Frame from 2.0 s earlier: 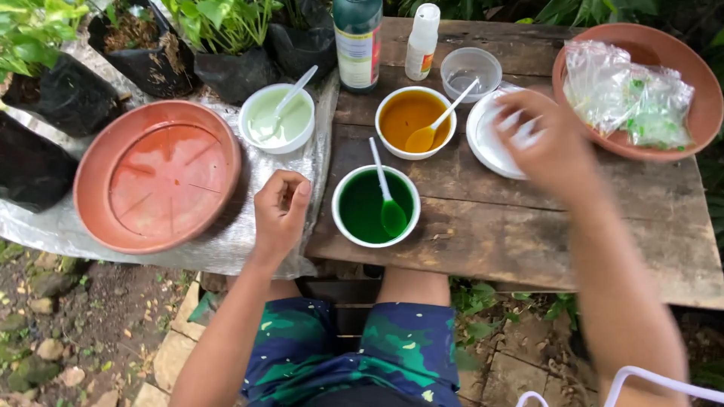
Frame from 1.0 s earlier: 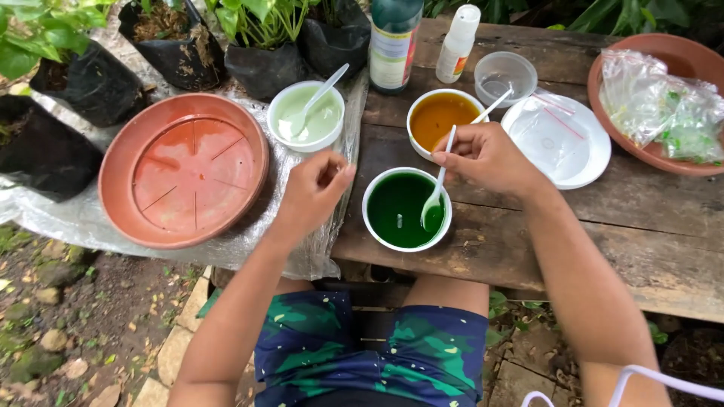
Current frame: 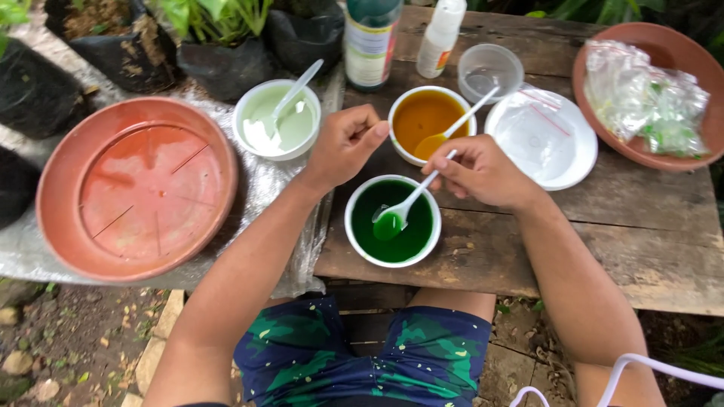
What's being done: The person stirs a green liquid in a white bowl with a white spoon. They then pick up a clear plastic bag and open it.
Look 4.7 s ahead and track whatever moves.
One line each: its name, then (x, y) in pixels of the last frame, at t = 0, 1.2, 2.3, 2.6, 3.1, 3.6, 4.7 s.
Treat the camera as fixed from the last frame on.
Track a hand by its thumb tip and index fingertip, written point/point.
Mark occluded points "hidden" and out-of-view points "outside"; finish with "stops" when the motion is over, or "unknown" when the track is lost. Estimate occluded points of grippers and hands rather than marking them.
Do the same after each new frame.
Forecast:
white plastic spoon: (413, 197) (427, 192) (426, 182) (413, 206) (429, 183) (420, 181) (405, 192)
right hand: (433, 158)/(427, 173) (444, 142)/(439, 162) (450, 135)/(441, 152) (421, 165)/(419, 177) (447, 136)/(439, 155) (446, 138)/(435, 153) (427, 149)/(419, 165)

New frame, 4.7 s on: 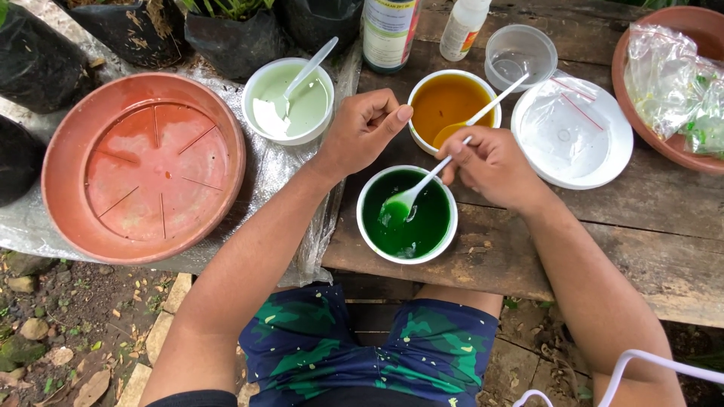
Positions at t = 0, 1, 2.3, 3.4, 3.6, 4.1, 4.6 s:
white plastic spoon: (422, 184) (430, 199) (435, 193) (422, 184) (427, 194) (430, 186) (419, 188)
right hand: (448, 139)/(438, 156) (444, 149)/(435, 169) (456, 138)/(445, 159) (465, 130)/(444, 151) (463, 136)/(446, 161) (467, 129)/(446, 153) (452, 139)/(431, 158)

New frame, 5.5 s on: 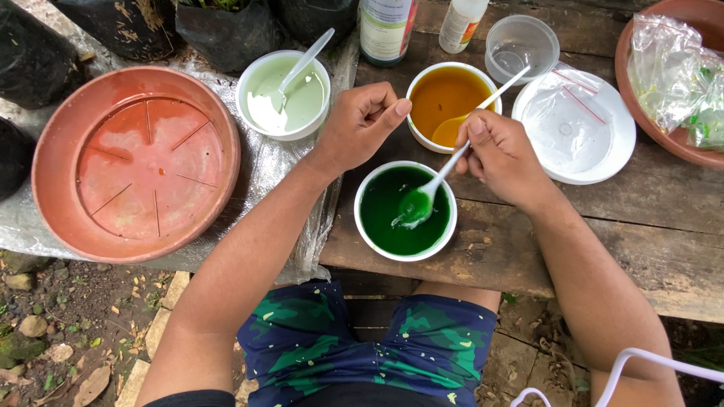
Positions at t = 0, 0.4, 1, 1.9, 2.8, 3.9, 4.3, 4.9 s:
white plastic spoon: (436, 183) (415, 191) (421, 196) (413, 181) (418, 183) (425, 199) (420, 180) (415, 186)
right hand: (473, 120)/(453, 144) (441, 143)/(427, 162) (439, 146)/(429, 168) (453, 130)/(433, 151) (459, 127)/(437, 153) (449, 139)/(438, 167) (461, 125)/(441, 146) (447, 135)/(432, 156)

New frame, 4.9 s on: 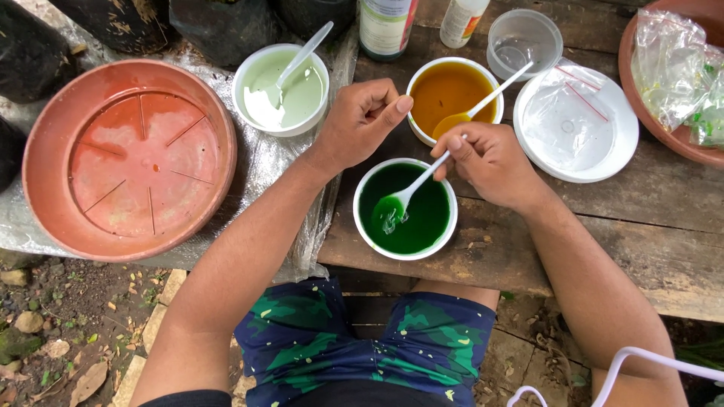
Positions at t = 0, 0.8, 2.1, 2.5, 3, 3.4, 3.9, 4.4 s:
white plastic spoon: (416, 184) (425, 177) (430, 196) (440, 191) (434, 184) (436, 199) (443, 191) (442, 182)
right hand: (449, 132)/(434, 154) (444, 146)/(435, 146) (448, 165)/(441, 160) (458, 160)/(447, 155) (459, 153)/(449, 147) (448, 169)/(441, 162) (461, 156)/(452, 151) (464, 148)/(455, 143)

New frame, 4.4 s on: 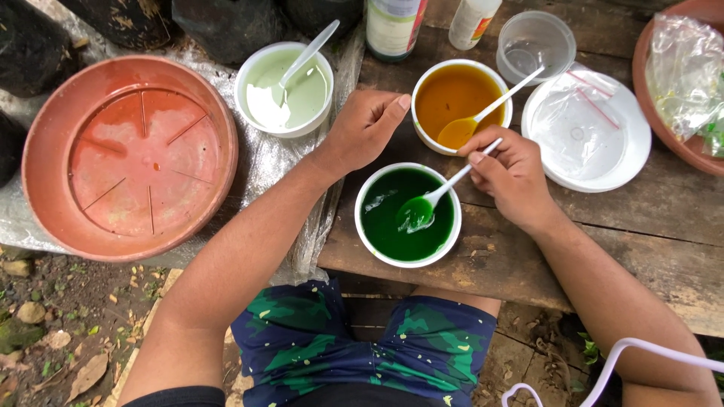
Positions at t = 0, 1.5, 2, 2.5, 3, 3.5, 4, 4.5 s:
white plastic spoon: (446, 188) (445, 198) (451, 183) (435, 195) (437, 202) (453, 193) (450, 183) (435, 188)
right hand: (469, 153)/(460, 148) (460, 164)/(450, 156) (477, 150)/(466, 141) (457, 168)/(447, 156) (455, 174)/(443, 162) (474, 157)/(461, 150) (473, 152)/(463, 144) (459, 163)/(448, 152)

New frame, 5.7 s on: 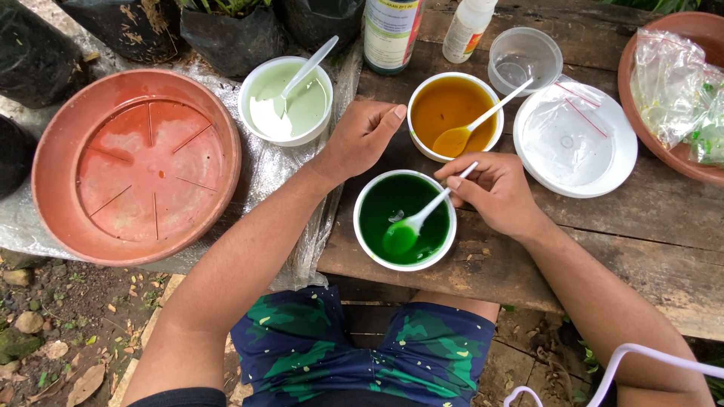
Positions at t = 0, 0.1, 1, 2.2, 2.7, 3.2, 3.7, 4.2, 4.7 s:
white plastic spoon: (430, 207) (425, 200) (442, 196) (430, 194) (429, 203) (436, 209) (444, 198) (440, 199) (438, 194)
right hand: (448, 182)/(438, 172) (448, 177)/(438, 167) (463, 165)/(455, 157) (454, 169)/(443, 159) (448, 178)/(438, 164) (449, 180)/(439, 167) (461, 168)/(450, 157) (458, 168)/(449, 159) (463, 165)/(454, 158)

